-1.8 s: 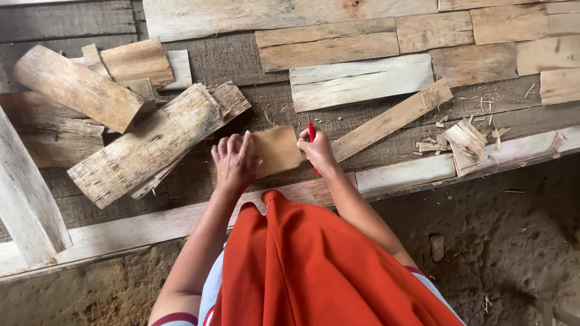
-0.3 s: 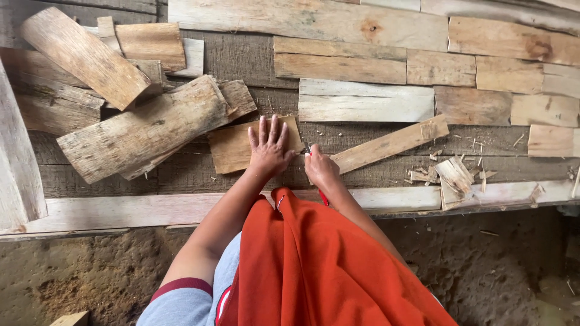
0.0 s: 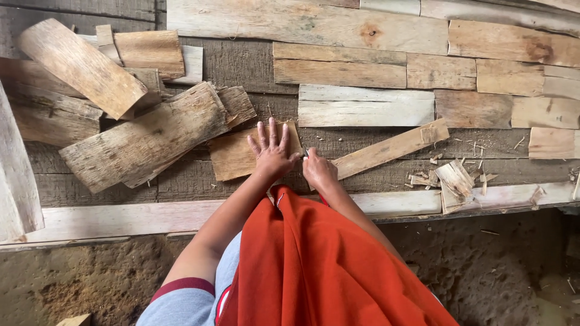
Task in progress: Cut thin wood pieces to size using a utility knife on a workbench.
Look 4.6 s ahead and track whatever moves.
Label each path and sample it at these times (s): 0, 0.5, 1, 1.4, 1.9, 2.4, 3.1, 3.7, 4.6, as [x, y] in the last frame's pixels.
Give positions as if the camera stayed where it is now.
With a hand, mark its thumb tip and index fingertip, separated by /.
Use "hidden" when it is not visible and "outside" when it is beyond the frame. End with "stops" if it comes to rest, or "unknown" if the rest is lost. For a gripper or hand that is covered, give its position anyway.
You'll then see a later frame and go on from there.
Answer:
red utility knife: [312, 167] [311, 166] [311, 169] [316, 166] [310, 162] [328, 171] [328, 158] [326, 163] [316, 171]
short tan rectangular wood piece: [254, 150] [254, 150] [255, 151] [257, 151] [257, 150] [256, 153] [298, 134] [289, 142] [258, 120]
left hand: [299, 155]/[286, 127] [302, 152]/[287, 124] [302, 152]/[288, 123] [302, 153]/[287, 124] [301, 152]/[287, 124] [287, 144]/[282, 120] [274, 107]/[274, 104] [276, 115]/[280, 108] [254, 140]/[232, 115]
right hand: [304, 161]/[309, 159] [306, 162]/[310, 158] [307, 168]/[312, 162] [313, 166]/[317, 162] [308, 163]/[311, 155] [315, 159]/[320, 159] [313, 148]/[320, 140] [316, 149]/[318, 141] [311, 151]/[313, 152]

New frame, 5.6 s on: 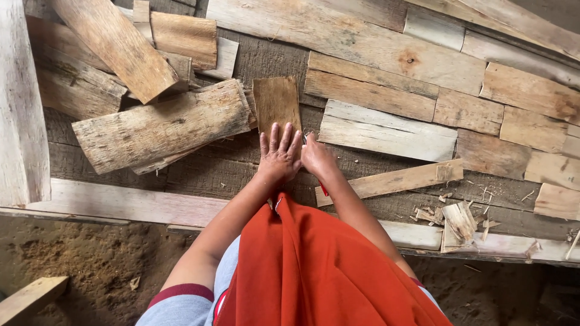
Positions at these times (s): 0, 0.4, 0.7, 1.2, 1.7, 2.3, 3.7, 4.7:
red utility knife: [315, 167] [318, 183] [321, 189] [314, 167] [314, 179] [315, 182] [318, 177] [315, 182]
right hand: [305, 147]/[309, 145] [306, 165]/[310, 163] [309, 175]/[313, 174] [304, 150]/[309, 146] [308, 176]/[312, 172] [302, 161]/[308, 159] [309, 162]/[313, 155] [310, 182]/[314, 179]

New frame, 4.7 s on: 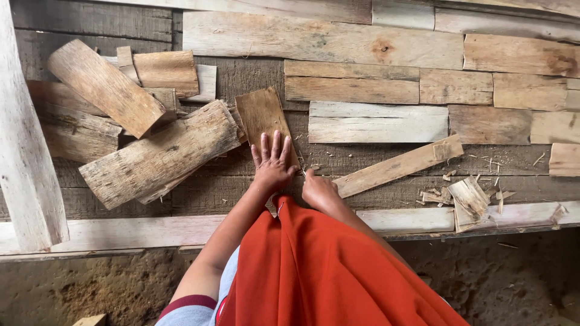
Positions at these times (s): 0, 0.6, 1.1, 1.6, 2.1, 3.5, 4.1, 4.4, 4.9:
red utility knife: [311, 182] [316, 175] [332, 175] [344, 156] [343, 159] [341, 176] [324, 183] [320, 177] [319, 177]
short tan rectangular wood piece: [266, 129] [271, 135] [288, 118] [306, 137] [304, 153] [276, 145] [271, 133] stops
left hand: [297, 167]/[288, 138] [267, 158]/[247, 144] [279, 147]/[272, 131] [278, 158]/[277, 139] [281, 147]/[282, 139] [250, 131]/[232, 119] [267, 126]/[263, 105] [293, 159]/[287, 134] [259, 156]/[265, 138]
right hand: [306, 183]/[310, 180] [303, 169]/[304, 163] [317, 161]/[320, 157] [333, 141]/[339, 135] [334, 139]/[335, 140] [331, 155]/[332, 154] [315, 171]/[317, 164] [312, 166]/[313, 161] [309, 168]/[309, 163]

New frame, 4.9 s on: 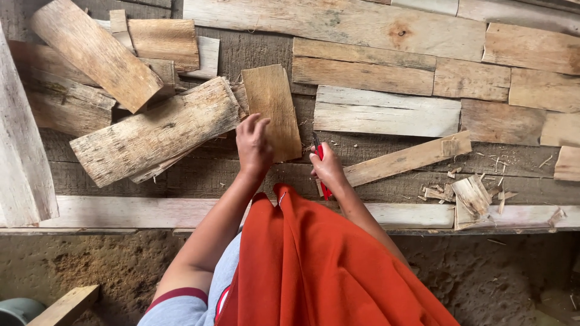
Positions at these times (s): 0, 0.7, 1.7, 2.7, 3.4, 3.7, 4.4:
red utility knife: [322, 166] [331, 158] [340, 171] [398, 220] [319, 167] [261, 141] [288, 157]
short tan rectangular wood piece: [273, 113] [278, 111] [298, 117] [419, 187] [434, 194] stops
wide speckled wood piece: [156, 131] [156, 131] [156, 131] [156, 131] [156, 131] [156, 131] [195, 148]
left hand: [261, 140]/[269, 122] [268, 135]/[258, 122] [283, 140]/[279, 127] [375, 210]/[385, 192] [288, 168]/[293, 155] [207, 160]/[203, 147] [242, 178]/[234, 130]
right hand: [312, 156]/[312, 151] [324, 166]/[325, 160] [327, 160]/[333, 151] [411, 205]/[414, 209] [309, 156]/[314, 148] [243, 132]/[246, 125] [277, 147]/[282, 139]

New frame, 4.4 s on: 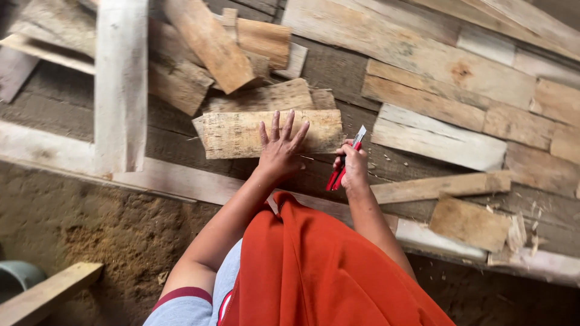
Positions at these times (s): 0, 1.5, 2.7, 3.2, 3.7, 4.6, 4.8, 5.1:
red utility knife: [345, 159] [434, 203] [372, 186] [355, 190] [360, 216] [358, 229] [359, 229] [352, 227]
long narrow wood strip: [433, 187] [474, 171] [377, 144] [349, 151] [344, 172] [343, 170] stops
wide speckled wood piece: [272, 133] [290, 154] [290, 154] [276, 159] [283, 165] [299, 157] [301, 147] [304, 148]
stacked rough wood pieces: [263, 100] [263, 100] [259, 112] [253, 97] stops
left hand: [303, 169]/[308, 124] [411, 204]/[402, 193] [312, 137]/[311, 114] [312, 166]/[312, 132] [325, 176]/[331, 136] [333, 171]/[339, 129] [333, 163]/[340, 121] [339, 157]/[344, 126]
right hand: [338, 149]/[341, 142] [440, 181]/[446, 190] [351, 183]/[374, 175] [336, 193]/[361, 175] [344, 220]/[366, 196] [343, 230]/[364, 209] [345, 231]/[366, 208] [337, 225]/[358, 206]

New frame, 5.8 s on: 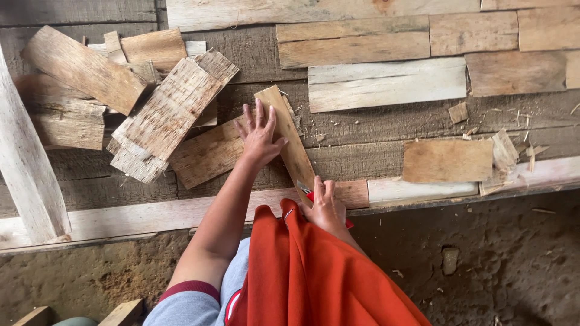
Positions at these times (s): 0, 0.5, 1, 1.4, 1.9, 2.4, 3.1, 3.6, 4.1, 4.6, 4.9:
red utility knife: [317, 199] [322, 138] [300, 169] [299, 169] [296, 169] [302, 169] hidden hidden [300, 134] [308, 145] [308, 147]
right hand: [301, 207]/[317, 178] [312, 148]/[316, 139] [288, 183]/[307, 156] [288, 183]/[306, 157] [288, 184]/[305, 158] [293, 181]/[305, 160] [286, 117]/[290, 108] [284, 118]/[291, 108] [295, 140]/[300, 136] [302, 153]/[308, 145] [303, 148]/[310, 147]

